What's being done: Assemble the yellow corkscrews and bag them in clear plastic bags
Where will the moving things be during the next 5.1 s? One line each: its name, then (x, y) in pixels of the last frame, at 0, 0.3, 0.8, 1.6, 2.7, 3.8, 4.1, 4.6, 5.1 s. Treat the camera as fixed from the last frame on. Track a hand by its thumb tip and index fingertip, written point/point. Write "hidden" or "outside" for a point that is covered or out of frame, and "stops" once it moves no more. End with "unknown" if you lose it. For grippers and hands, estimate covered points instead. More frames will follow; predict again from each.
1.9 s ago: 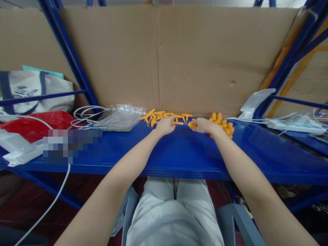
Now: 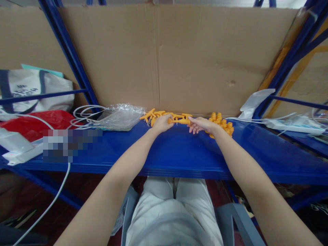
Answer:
yellow T-shaped corkscrew handle: (172, 121) (172, 121) (172, 121) (187, 114) stops
yellow T-shaped corkscrew handle: hidden hidden hidden hidden hidden (180, 124) (180, 125) (177, 130) (177, 132)
left hand: (172, 123)/(172, 121) (172, 123)/(172, 121) (173, 123)/(172, 121) (179, 128)/(179, 125) (179, 128)/(177, 131) (172, 126)/(177, 120) (175, 129)/(182, 127) (174, 130)/(178, 130) (174, 130)/(176, 131)
right hand: (187, 116)/(187, 127) (186, 123)/(185, 122) (186, 121)/(186, 122) (191, 119)/(190, 115) (189, 126)/(188, 122) (190, 126)/(188, 122) (190, 128)/(187, 122) (189, 129)/(184, 121) (189, 127)/(184, 121)

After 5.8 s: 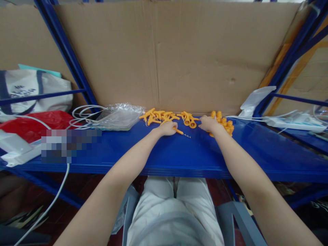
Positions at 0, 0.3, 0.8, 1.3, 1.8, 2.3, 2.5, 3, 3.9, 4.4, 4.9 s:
yellow T-shaped corkscrew handle: (177, 131) (177, 130) (177, 127) (175, 125) (173, 125) (172, 123) (172, 119) (173, 122) stops
yellow corkscrew sleeve: hidden (199, 128) (198, 124) (194, 123) (189, 123) (186, 123) stops
left hand: (173, 130)/(177, 130) (173, 130)/(177, 130) (175, 130)/(176, 128) (174, 127)/(174, 125) (170, 127)/(171, 123) (175, 125)/(174, 125) (174, 121)/(174, 118) (175, 125)/(171, 119) (173, 126)/(171, 121) stops
right hand: (199, 125)/(198, 121) (197, 125)/(194, 123) (196, 124)/(194, 119) (196, 125)/(192, 122) (189, 125)/(183, 122) (185, 126)/(178, 120) (184, 125)/(179, 118) (189, 126)/(184, 118) (185, 116)/(190, 127) (184, 123)/(188, 123) (181, 117)/(189, 127)

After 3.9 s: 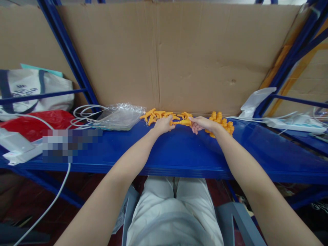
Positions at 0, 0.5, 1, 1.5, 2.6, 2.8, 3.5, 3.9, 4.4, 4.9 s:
yellow T-shaped corkscrew handle: (173, 123) (173, 122) (173, 123) (173, 122) (174, 122) (174, 122) (174, 123) (182, 111) (189, 116) (193, 116)
yellow corkscrew sleeve: (186, 122) (184, 122) (185, 123) (185, 121) (186, 121) (186, 121) (186, 121) (194, 110) (195, 118) (192, 124)
left hand: (173, 126)/(171, 121) (172, 125)/(172, 120) (172, 125)/(172, 121) (172, 124)/(171, 119) (176, 124)/(172, 120) (176, 124)/(172, 120) (176, 125)/(172, 121) (174, 122)/(172, 108) (178, 127)/(180, 120) (178, 125)/(186, 120)
right hand: (185, 116)/(190, 127) (184, 123)/(188, 123) (182, 118)/(189, 127) (184, 120)/(187, 122) (185, 116)/(189, 125) (185, 116)/(189, 125) (187, 121)/(190, 120) (194, 111)/(196, 106) (193, 121)/(191, 115) (191, 125)/(187, 122)

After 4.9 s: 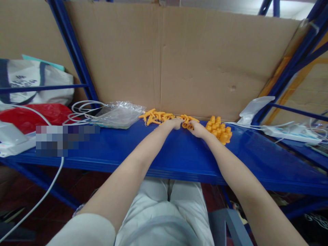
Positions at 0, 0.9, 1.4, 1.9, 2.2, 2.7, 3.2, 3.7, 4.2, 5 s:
yellow corkscrew sleeve: (191, 126) hidden hidden (197, 129) (197, 129) (197, 129) (197, 129) hidden hidden hidden
yellow T-shaped corkscrew handle: hidden hidden (179, 114) (176, 118) (176, 119) (176, 124) (176, 130) stops
yellow corkscrew sleeve: hidden hidden hidden hidden hidden hidden (200, 135) (197, 133) (196, 125) (188, 126)
yellow T-shaped corkscrew handle: hidden hidden hidden (178, 124) (174, 132) (173, 136) (173, 136) (173, 136) (173, 136) hidden
left hand: (177, 127)/(185, 123) (181, 124)/(182, 121) (176, 115)/(177, 111) (177, 113)/(177, 112) (176, 118)/(174, 120) (179, 129)/(174, 129) (178, 132)/(172, 134) (176, 132)/(173, 134) (175, 133)/(173, 133) (176, 130)/(174, 131)
right hand: (190, 128)/(186, 125) (189, 130)/(184, 122) (188, 130)/(184, 122) (202, 120)/(200, 119) (205, 125)/(202, 123) (204, 128)/(202, 126) (196, 132)/(197, 130) (194, 133)/(196, 130) (199, 126)/(194, 123) (190, 127)/(183, 124)

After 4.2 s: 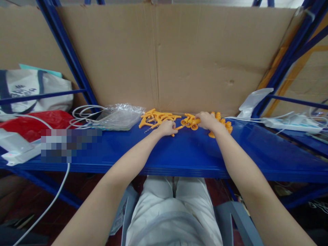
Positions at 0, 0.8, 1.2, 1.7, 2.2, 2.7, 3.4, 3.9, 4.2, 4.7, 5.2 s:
yellow T-shaped corkscrew handle: (177, 128) (176, 127) (174, 122) stops
yellow corkscrew sleeve: (196, 122) (188, 123) (187, 122) (185, 121) stops
left hand: (176, 131)/(174, 132) (176, 129)/(175, 130) (175, 123)/(176, 123) stops
right hand: (199, 123)/(194, 120) (190, 125)/(183, 122) (188, 125)/(181, 122) (186, 119)/(189, 119) (187, 113)/(191, 125) (183, 123)/(185, 119) (187, 113)/(184, 120) (185, 112)/(184, 124) (186, 113)/(185, 124) (185, 116)/(185, 123) (185, 118)/(185, 120)

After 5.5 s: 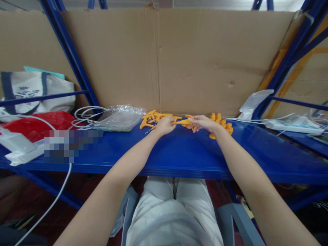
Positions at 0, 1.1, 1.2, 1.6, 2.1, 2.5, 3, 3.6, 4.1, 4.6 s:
yellow T-shaped corkscrew handle: (174, 123) (173, 122) (173, 122) (173, 122) (173, 122) (173, 120) (176, 124) (176, 121) (172, 119) (191, 111)
yellow corkscrew sleeve: (186, 122) (185, 121) (185, 121) (186, 121) (184, 119) (185, 118) (187, 121) (187, 121) (184, 119) (199, 114)
left hand: (174, 124)/(175, 125) (172, 124)/(174, 124) (172, 124)/(174, 124) (173, 123)/(174, 123) (174, 123)/(174, 124) (174, 123)/(174, 123) (176, 125)/(177, 125) (175, 123)/(176, 122) (174, 122)/(174, 120) (170, 126)/(169, 117)
right hand: (185, 118)/(187, 124) (183, 118)/(188, 124) (183, 117)/(189, 125) (185, 113)/(190, 125) (183, 117)/(187, 120) (182, 113)/(188, 121) (191, 114)/(189, 121) (189, 115)/(188, 121) (183, 114)/(185, 117) (193, 113)/(196, 112)

